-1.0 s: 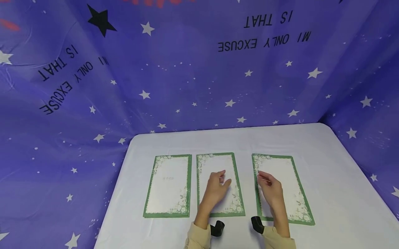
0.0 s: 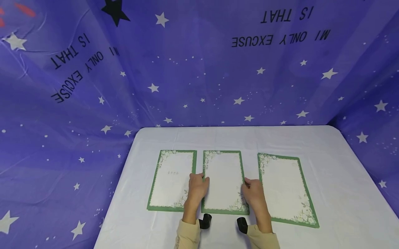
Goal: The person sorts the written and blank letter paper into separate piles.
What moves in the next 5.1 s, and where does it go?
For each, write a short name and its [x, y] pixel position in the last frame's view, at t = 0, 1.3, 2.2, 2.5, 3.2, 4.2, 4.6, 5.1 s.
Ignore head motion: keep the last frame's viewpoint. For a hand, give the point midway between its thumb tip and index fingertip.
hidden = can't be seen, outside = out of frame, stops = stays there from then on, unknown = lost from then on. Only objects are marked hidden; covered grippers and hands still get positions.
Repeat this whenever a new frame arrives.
blank green-bordered letter paper: [224, 181] [223, 172] [168, 179] [170, 181] stops
left hand: [206, 177] [199, 169] [146, 179] [148, 181] [151, 185] [202, 177] [205, 179] [207, 180]
right hand: [245, 183] [247, 175] [188, 177] [190, 180] [191, 182] [246, 181] stops

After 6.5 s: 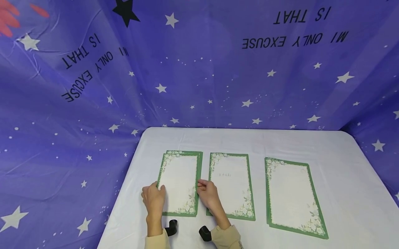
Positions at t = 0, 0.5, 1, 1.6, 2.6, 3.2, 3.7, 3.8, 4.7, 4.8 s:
blank green-bordered letter paper: [178, 183] [174, 176] [208, 168] [302, 197] [302, 202] stops
written green-bordered letter paper: [231, 185] [231, 185] [231, 185] [231, 185] [231, 185] [231, 185] [231, 184] [231, 184] [234, 171] [226, 172]
left hand: [158, 186] [149, 178] [185, 172] [274, 198] [259, 190] [211, 180] [212, 179] [212, 179] [208, 168] [200, 170]
right hand: [198, 186] [192, 178] [230, 171] [329, 208] [295, 194] [256, 191] [253, 188] [253, 187] [258, 178] [248, 178]

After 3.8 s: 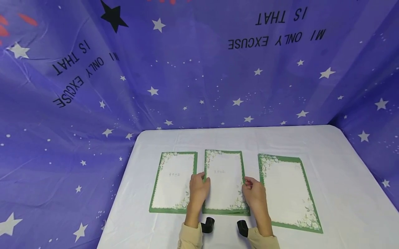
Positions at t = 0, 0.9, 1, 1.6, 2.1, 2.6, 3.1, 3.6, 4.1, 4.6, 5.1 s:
written green-bordered letter paper: [224, 181] [226, 168] [218, 169] [174, 179] stops
blank green-bordered letter paper: hidden [225, 183] [225, 183] [225, 183] [225, 183] [225, 183] [225, 182] [225, 181] [225, 171] [262, 182] [285, 193]
left hand: [207, 177] [201, 167] [194, 168] [152, 180] [155, 183] [163, 180] [206, 180] [205, 179] [202, 170] [241, 185] [267, 195]
right hand: [246, 183] [250, 173] [241, 174] [192, 186] [192, 189] [205, 184] [246, 183] [244, 179] [247, 171] [290, 182] [316, 199]

